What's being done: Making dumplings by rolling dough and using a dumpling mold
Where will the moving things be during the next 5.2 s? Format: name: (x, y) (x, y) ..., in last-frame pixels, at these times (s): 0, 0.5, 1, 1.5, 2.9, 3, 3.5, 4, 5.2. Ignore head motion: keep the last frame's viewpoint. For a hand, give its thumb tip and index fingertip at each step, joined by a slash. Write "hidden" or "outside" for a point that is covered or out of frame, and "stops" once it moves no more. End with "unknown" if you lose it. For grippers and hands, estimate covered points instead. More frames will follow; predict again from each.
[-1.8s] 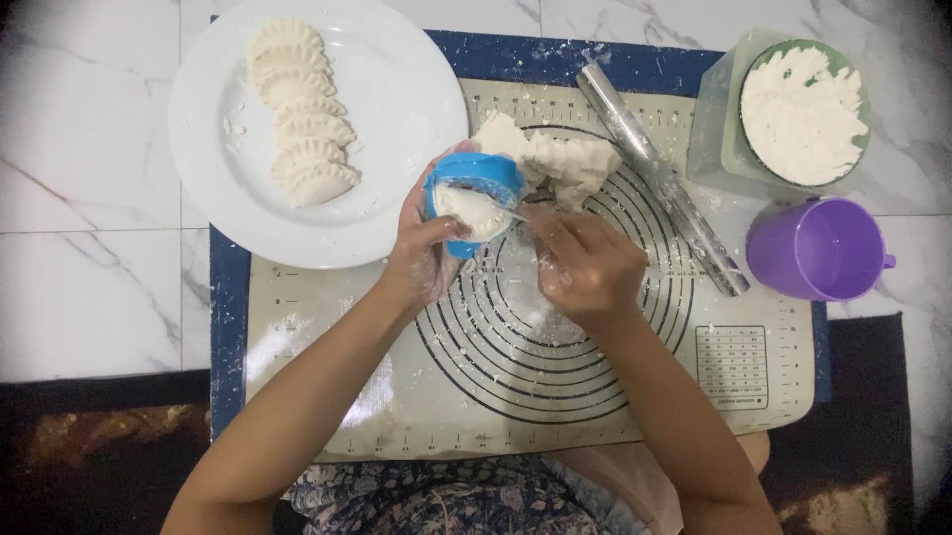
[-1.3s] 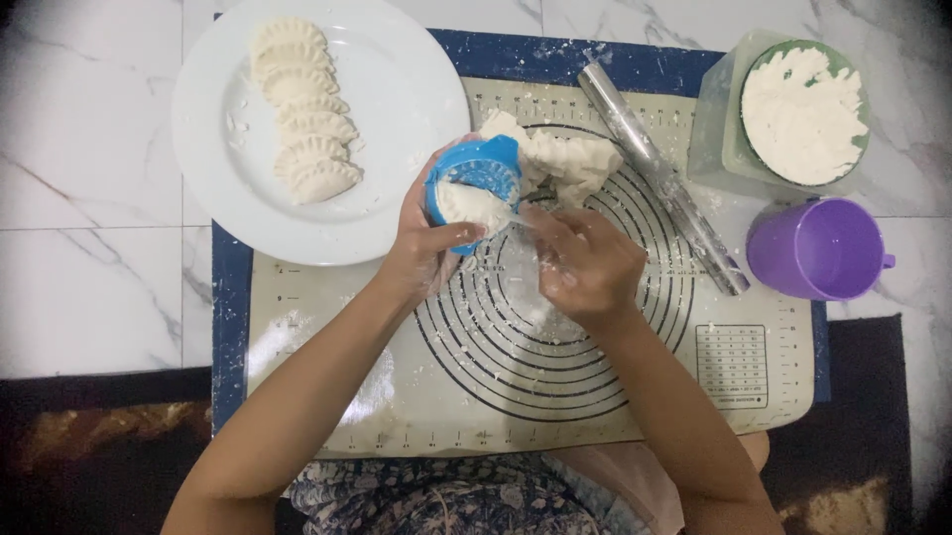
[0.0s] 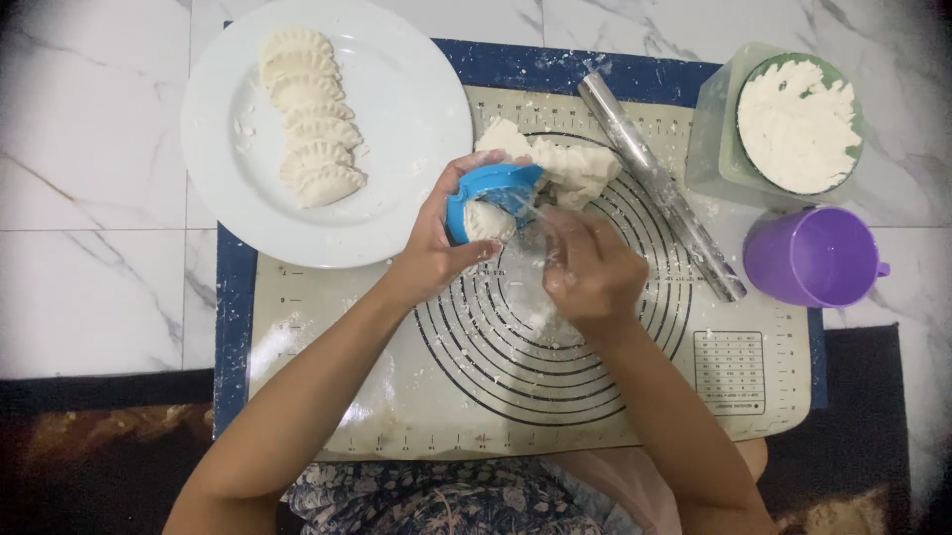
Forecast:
blue dumpling mold: (488, 199) (480, 197) (505, 222) (521, 253) (489, 231) (492, 233) (503, 244) (506, 250) (500, 279)
crimped raw dumpling: (486, 221) (479, 216) (498, 241) (513, 258) (481, 224) (484, 227) (490, 237) (496, 242) (499, 269)
clear plastic knife: (535, 217) (587, 209) (592, 214) (571, 236) (537, 214) (535, 215) (537, 222) (541, 225) (534, 253)
left hand: (508, 244)/(493, 147) (484, 246)/(481, 146) (482, 267)/(499, 158) (489, 273)/(516, 160) (458, 183)/(484, 178) (460, 184)/(495, 186) (467, 192)/(504, 197) (487, 197)/(518, 202) (503, 221)/(526, 230)
right hand: (555, 226)/(546, 215) (583, 194)/(586, 179) (544, 225)/(567, 181) (575, 246)/(557, 216) (552, 231)/(551, 219) (561, 235)/(549, 217) (554, 243)/(544, 219) (569, 252)/(549, 231) (562, 251)/(540, 245)

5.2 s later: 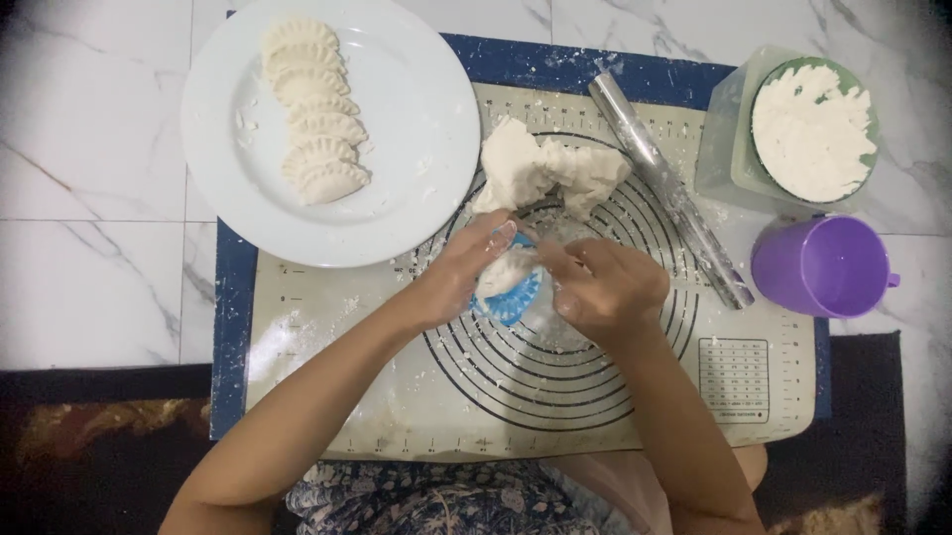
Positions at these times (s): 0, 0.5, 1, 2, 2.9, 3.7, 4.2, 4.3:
blue dumpling mold: (506, 282) (496, 281) (502, 292) (488, 301) (497, 254) (498, 238) stops
crimped raw dumpling: (504, 272) (502, 270) (508, 277) (497, 288) (500, 251) (496, 255) (498, 262) (498, 263)
clear plastic knife: (541, 257) (542, 260) (546, 261) (642, 211) (565, 207) (627, 250) stops
left hand: (510, 224)/(533, 233) (502, 240)/(540, 236) (504, 246)/(534, 252) (513, 242)/(530, 268) (506, 210)/(528, 193) (491, 198)/(518, 214) stops
right hand: (569, 255)/(546, 249) (573, 258)/(550, 242) (564, 258)/(529, 252) (510, 248)/(510, 256) (595, 214)/(581, 200) (502, 272)/(502, 240) (512, 265)/(515, 248) (515, 260)/(513, 247)

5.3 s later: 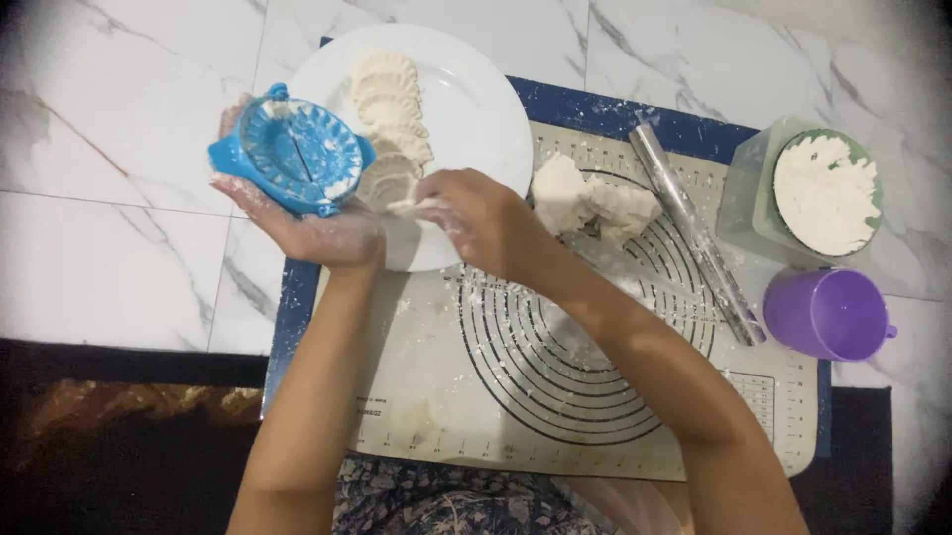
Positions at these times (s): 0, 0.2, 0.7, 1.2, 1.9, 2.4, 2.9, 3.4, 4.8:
blue dumpling mold: (296, 152) (320, 150) (516, 217) (526, 216) (596, 271) (612, 284) (579, 274) (571, 282) (568, 270)
clear plastic knife: (647, 279) (647, 279) hidden hidden hidden hidden (635, 260) (648, 291) (582, 257)
left hand: (301, 225)/(215, 179) (250, 178)/(267, 103) (441, 178)/(523, 169) (508, 212)/(521, 181) (587, 281)/(601, 234) (608, 300)/(610, 254) (564, 276)/(572, 220) (552, 264)/(589, 240) (585, 279)/(586, 239)
right hand: (429, 216)/(416, 197) (444, 212)/(424, 169) (647, 269)/(649, 257) (682, 271)/(668, 275) (646, 242)/(636, 213) (659, 236)/(644, 207) (644, 273)/(637, 256) (615, 276)/(591, 257) (600, 281)/(585, 253)

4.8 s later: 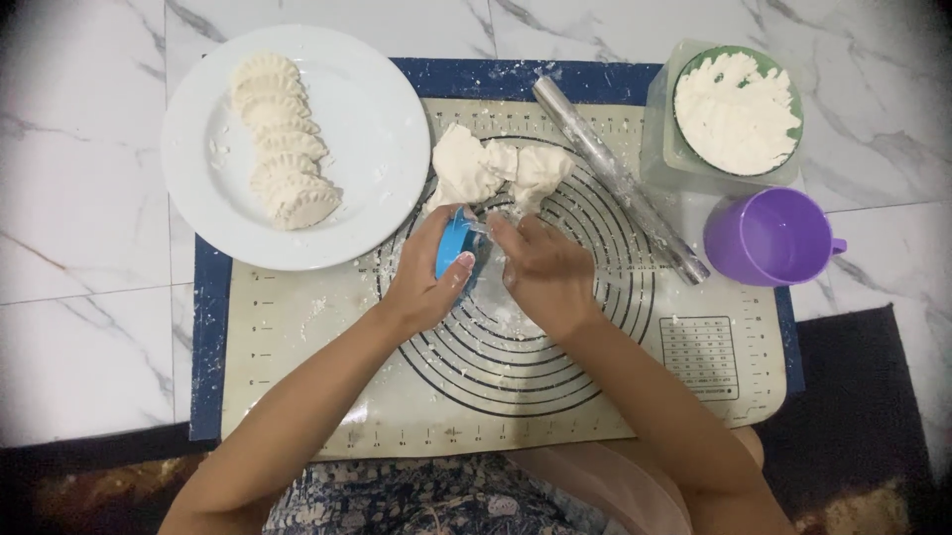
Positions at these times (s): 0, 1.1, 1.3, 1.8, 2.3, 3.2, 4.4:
left hand: (466, 252)/(473, 212) (472, 263)/(474, 216) (472, 266)/(476, 219) (457, 271)/(469, 221) (440, 263)/(465, 217) (437, 263)/(471, 213) (450, 271)/(472, 215)
right hand: (518, 255)/(492, 228) (510, 258)/(510, 255) (505, 255)/(515, 262) (497, 249)/(515, 260) (503, 248)/(518, 263) (503, 242)/(519, 249) (513, 247)/(510, 237)

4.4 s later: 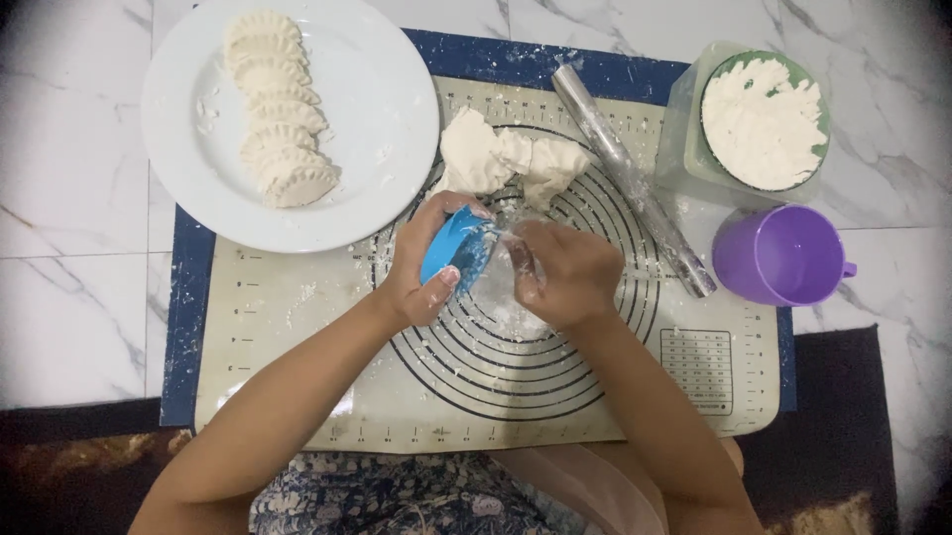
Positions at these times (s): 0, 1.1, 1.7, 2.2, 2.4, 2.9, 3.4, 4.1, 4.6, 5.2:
left hand: (454, 271)/(481, 211) (473, 258)/(500, 222) (476, 281)/(492, 225) (443, 255)/(483, 209) (440, 256)/(474, 200) (469, 274)/(484, 214) (469, 283)/(488, 222) (435, 246)/(480, 197) (458, 253)/(490, 210) (465, 262)/(488, 211)
right hand: (519, 247)/(517, 237) (527, 254)/(516, 233) (502, 253)/(514, 260) (490, 255)/(502, 263) (508, 236)/(521, 239) (510, 273)/(522, 249) (504, 259)/(515, 257) (504, 239)/(524, 252) (513, 248)/(521, 239) (510, 257)/(520, 245)

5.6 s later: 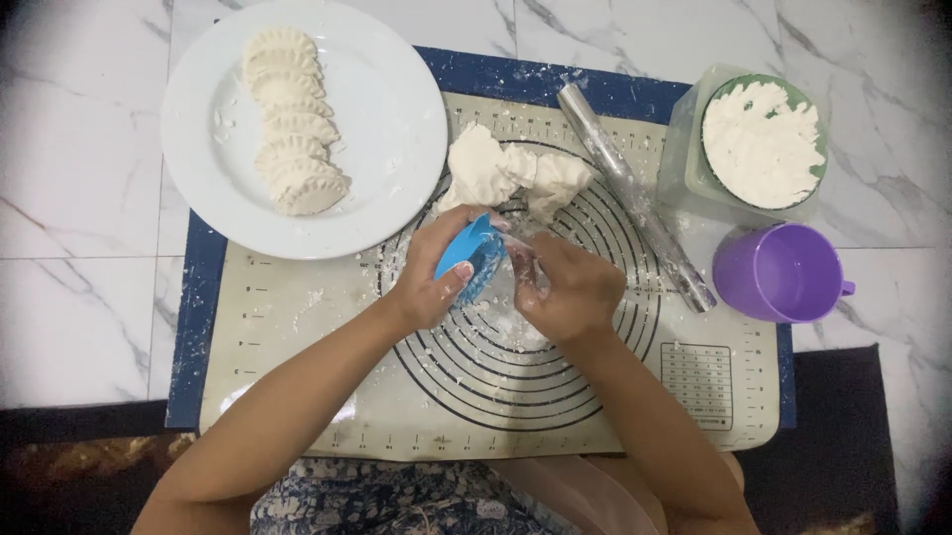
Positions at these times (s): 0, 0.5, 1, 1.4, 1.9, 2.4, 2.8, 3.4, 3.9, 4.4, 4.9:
blue dumpling mold: (470, 257) (472, 259) (471, 259) (479, 267) (480, 282) (477, 296) (475, 298) (480, 303) (478, 306) (480, 317) (483, 273)
clear plastic knife: (518, 242) (514, 253) (512, 257) (517, 247) (508, 258) (507, 269) (507, 268) (550, 272) (556, 270) (571, 271) (557, 282)
left hand: (467, 261)/(496, 220) (470, 260)/(497, 221) (481, 271)/(502, 222) (465, 241)/(510, 223) (460, 251)/(494, 237) (464, 249)/(503, 257) (477, 243)/(517, 273) (468, 255)/(505, 267) (487, 259)/(495, 299) (486, 266)/(519, 279) (492, 277)/(504, 239)
right hand: (526, 272)/(527, 254) (517, 275)/(523, 256) (514, 288)/(524, 262) (524, 274)/(532, 250) (524, 284)/(520, 259) (528, 285)/(515, 269) (529, 286)/(514, 267) (533, 287)/(515, 270) (534, 291)/(514, 266) (535, 290)/(523, 277) (526, 283)/(529, 272)

